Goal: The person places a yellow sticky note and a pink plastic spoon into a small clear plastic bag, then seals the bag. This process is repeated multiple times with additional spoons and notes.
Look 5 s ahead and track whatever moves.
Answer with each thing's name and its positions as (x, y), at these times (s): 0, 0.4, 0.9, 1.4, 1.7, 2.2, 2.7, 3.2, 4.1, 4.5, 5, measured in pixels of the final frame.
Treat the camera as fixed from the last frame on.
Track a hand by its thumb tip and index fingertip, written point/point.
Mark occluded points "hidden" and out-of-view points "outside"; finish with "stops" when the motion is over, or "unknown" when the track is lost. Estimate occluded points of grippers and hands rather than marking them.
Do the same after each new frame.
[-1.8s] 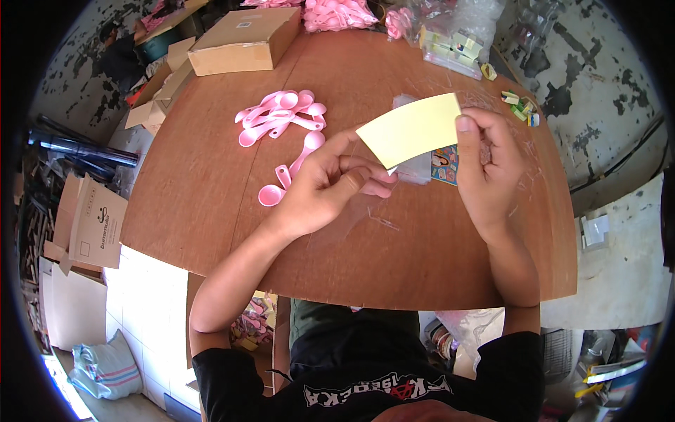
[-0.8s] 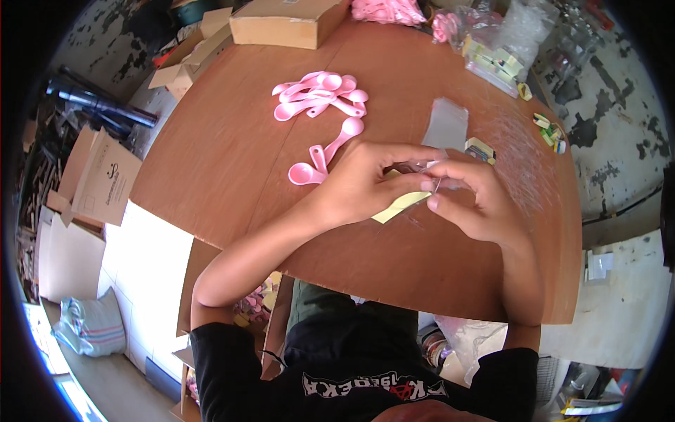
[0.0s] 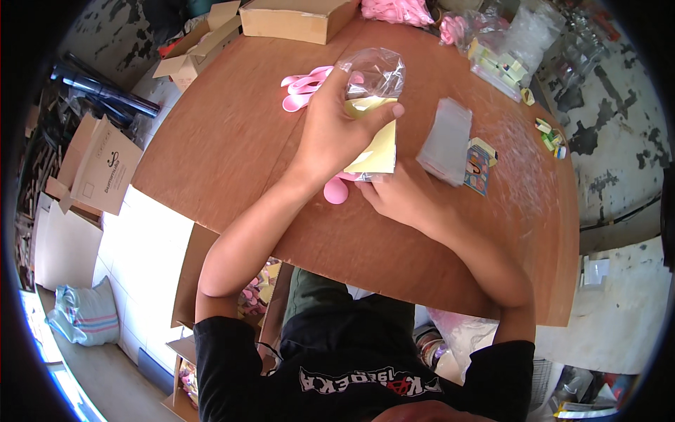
yellow card with printed front: (373, 139) (377, 146) (396, 185) (406, 179) (401, 189) (399, 186) (400, 187) (407, 184) (393, 219) (397, 221) (403, 192)
clear plastic bag: (374, 105) (383, 106) (407, 163) (416, 160) (417, 171) (414, 166) (414, 169) (423, 168) (415, 208) (416, 200) (417, 168)
pink plastic spoon: (350, 176) (472, 121) (466, 129) (495, 136) (484, 140) (476, 140) (473, 139) (459, 150) (429, 203) (430, 190) (429, 164)
left hand: (399, 108)/(379, 64) (403, 127)/(386, 73) (433, 177)/(435, 130) (428, 133)/(438, 134) (432, 140)/(443, 130) (429, 166)/(437, 111) (426, 180)/(433, 108) (428, 153)/(435, 134) (417, 191)/(432, 183) (418, 174)/(432, 171) (414, 137)/(425, 135)
right hand: (365, 179)/(364, 168) (492, 109)/(483, 104) (490, 111)/(482, 103) (512, 130)/(513, 112) (495, 134)/(493, 116) (492, 123)/(491, 107) (502, 113)/(485, 109) (460, 140)/(470, 128) (444, 180)/(453, 181) (500, 159)/(495, 159) (508, 165)/(512, 145)

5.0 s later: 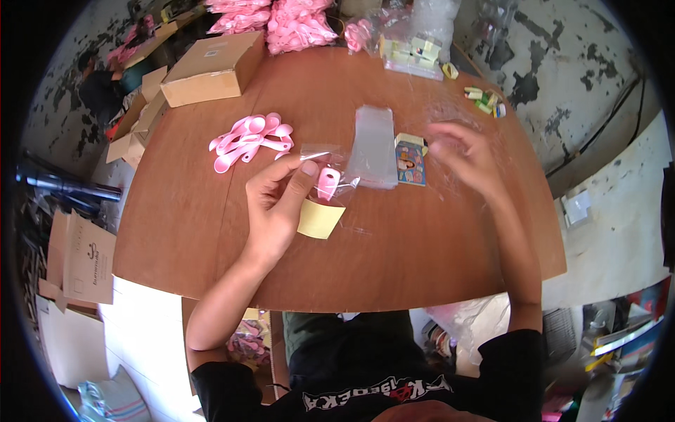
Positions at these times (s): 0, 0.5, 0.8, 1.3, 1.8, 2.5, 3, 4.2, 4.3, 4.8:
yellow card with printed front: (319, 218) (338, 193) (354, 198) (360, 202) (360, 211) (364, 227) (360, 228) hidden hidden hidden
clear plastic bag: (324, 192) (343, 175) (358, 177) (367, 182) (360, 201) (365, 218) (360, 219) hidden hidden hidden
pink plastic spoon: (327, 187) (338, 173) (350, 167) (364, 170) (350, 187) (355, 191) (352, 193) hidden hidden hidden
left hand: (309, 166)/(324, 158) (346, 203)/(323, 136) (350, 194)/(354, 176) (354, 198)/(354, 190) (335, 180)/(340, 164) (341, 189)/(348, 179) (336, 200)/(344, 182) (327, 299)/(337, 283) (318, 248)/(326, 235) (279, 234)/(281, 205)
right hand: (434, 146)/(433, 125) (358, 139)/(353, 136) (380, 117)/(366, 119) (392, 110)/(376, 108) (375, 176)/(366, 172) (386, 189)/(378, 186) (387, 203)/(380, 191) (370, 191)/(373, 184) (353, 216)/(356, 206) (410, 195)/(405, 193)

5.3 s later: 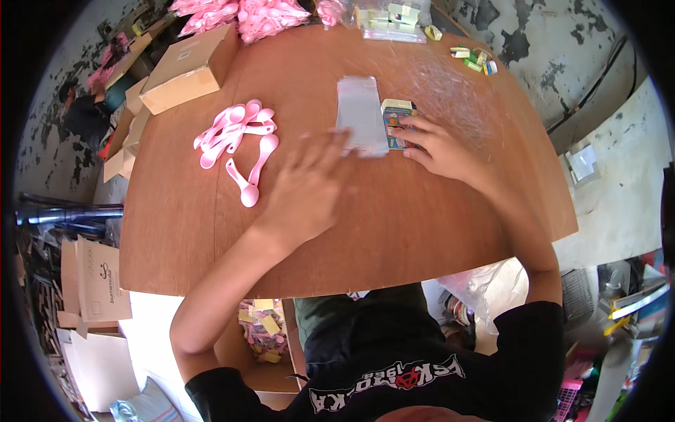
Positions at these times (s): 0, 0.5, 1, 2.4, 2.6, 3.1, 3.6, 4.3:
clear plastic bag: hidden hidden hidden hidden hidden (351, 120) (351, 121) (337, 123)
left hand: (345, 188)/(347, 154) (399, 171)/(397, 142) (399, 171)/(397, 142) (397, 171)/(393, 141) (400, 175)/(399, 148) (310, 147)/(314, 140) (330, 144)/(328, 128) (326, 110)/(328, 105)
right hand: (409, 150)/(399, 133) (426, 158)/(416, 132) (429, 115)/(427, 111) (480, 91)/(476, 80) (418, 117)/(412, 109) (357, 136)/(357, 132) (361, 133)/(361, 132) (392, 126)/(392, 118)

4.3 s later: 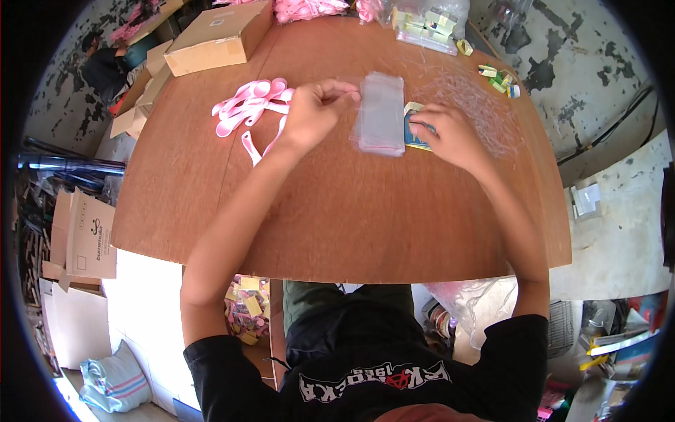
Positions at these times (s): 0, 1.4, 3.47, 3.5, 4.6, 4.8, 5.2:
pink plastic spoon: (277, 134) (277, 134) hidden hidden (391, 68) (371, 86) (367, 94)
yellow card with printed front: (416, 129) (347, 198) (327, 135) (327, 135) (350, 166) stops
clear plastic bag: (364, 114) (328, 131) (326, 114) (326, 112) (357, 146) (350, 144) (349, 147)
left hand: (356, 100)/(358, 95) (322, 108)/(327, 100) (335, 117)/(319, 97) (337, 117)/(323, 97) (358, 137)/(360, 138) (354, 134)/(356, 131) (360, 130)/(364, 125)
right hand: (415, 127)/(416, 120) (356, 157)/(356, 166) (302, 145)/(292, 127) (304, 146)/(293, 127) (392, 65)/(412, 29) (380, 76)/(390, 39) (374, 83)/(377, 55)

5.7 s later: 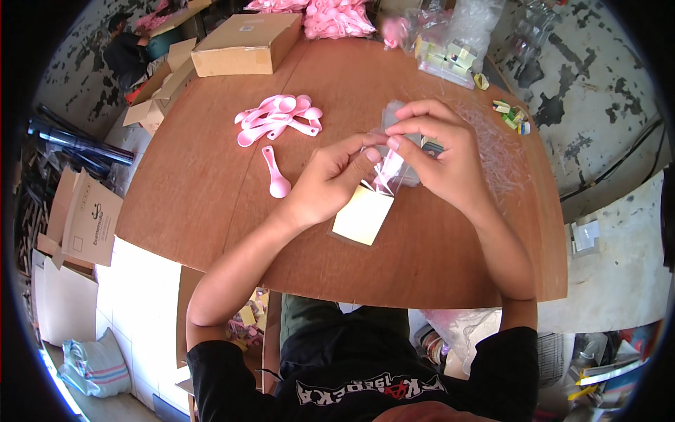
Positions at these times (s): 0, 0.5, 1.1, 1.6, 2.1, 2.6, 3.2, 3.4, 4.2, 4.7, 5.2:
pink plastic spoon: (387, 171) (406, 215) (425, 194) (424, 197) (409, 182) (399, 189) (401, 193) (400, 193) (401, 197) (401, 198) (375, 252)
yellow card with printed front: (363, 214) (372, 244) (400, 226) (402, 224) (392, 202) (382, 221) (386, 223) (386, 224) (387, 228) (388, 230) (370, 284)
clear plastic bag: (372, 194) (388, 228) (409, 202) (409, 206) (397, 180) (386, 206) (388, 215) (388, 215) (389, 220) (390, 222) (370, 275)
left hand: (376, 153)/(388, 145) (398, 199)/(409, 188) (405, 170)/(414, 153) (408, 176)/(406, 148) (402, 193)/(397, 155) (389, 187)/(393, 180) (369, 182)/(378, 175) (360, 186)/(376, 180) (367, 196)/(379, 183) (369, 195)/(376, 188) (350, 283)/(364, 244)
right hand: (396, 141)/(395, 130) (430, 177)/(433, 176) (509, 138)/(503, 133) (425, 173)/(417, 163) (418, 150)/(411, 146) (408, 186)/(401, 178) (414, 193)/(406, 187) (416, 197)/(406, 192) (418, 199)/(408, 198) (416, 207)/(408, 199) (405, 226)/(400, 207)

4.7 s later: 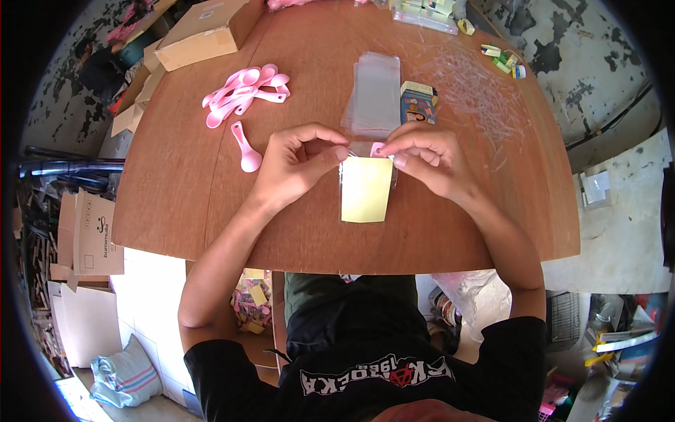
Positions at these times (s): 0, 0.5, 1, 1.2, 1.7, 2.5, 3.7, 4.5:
pink plastic spoon: (377, 152) (353, 215) hidden hidden hidden hidden hidden hidden
yellow card with printed front: (366, 189) (351, 253) hidden hidden hidden hidden hidden hidden
clear plastic bag: (367, 180) (350, 242) hidden hidden hidden hidden hidden hidden
yellow card with printed front: (418, 108) (418, 108) (418, 108) (418, 108) (418, 108) (418, 108) (407, 103) (345, 145)
clear plastic bag: hidden hidden (362, 99) (362, 98) (363, 97) (364, 135) (337, 133) (325, 93)
left hand: (340, 154)/(347, 145) (329, 253)/(338, 208) (278, 328)/(275, 299) (316, 353)/(331, 321) (325, 170)/(339, 150) (340, 136)/(351, 124) (337, 126)/(343, 125) (321, 111)/(317, 86)
right hand: (395, 160)/(384, 152) (386, 182)/(377, 162) (375, 148)/(378, 118) (377, 149)/(380, 122) (375, 149)/(378, 121) (392, 151)/(385, 124) (455, 88)/(446, 81) (367, 96)/(347, 105)

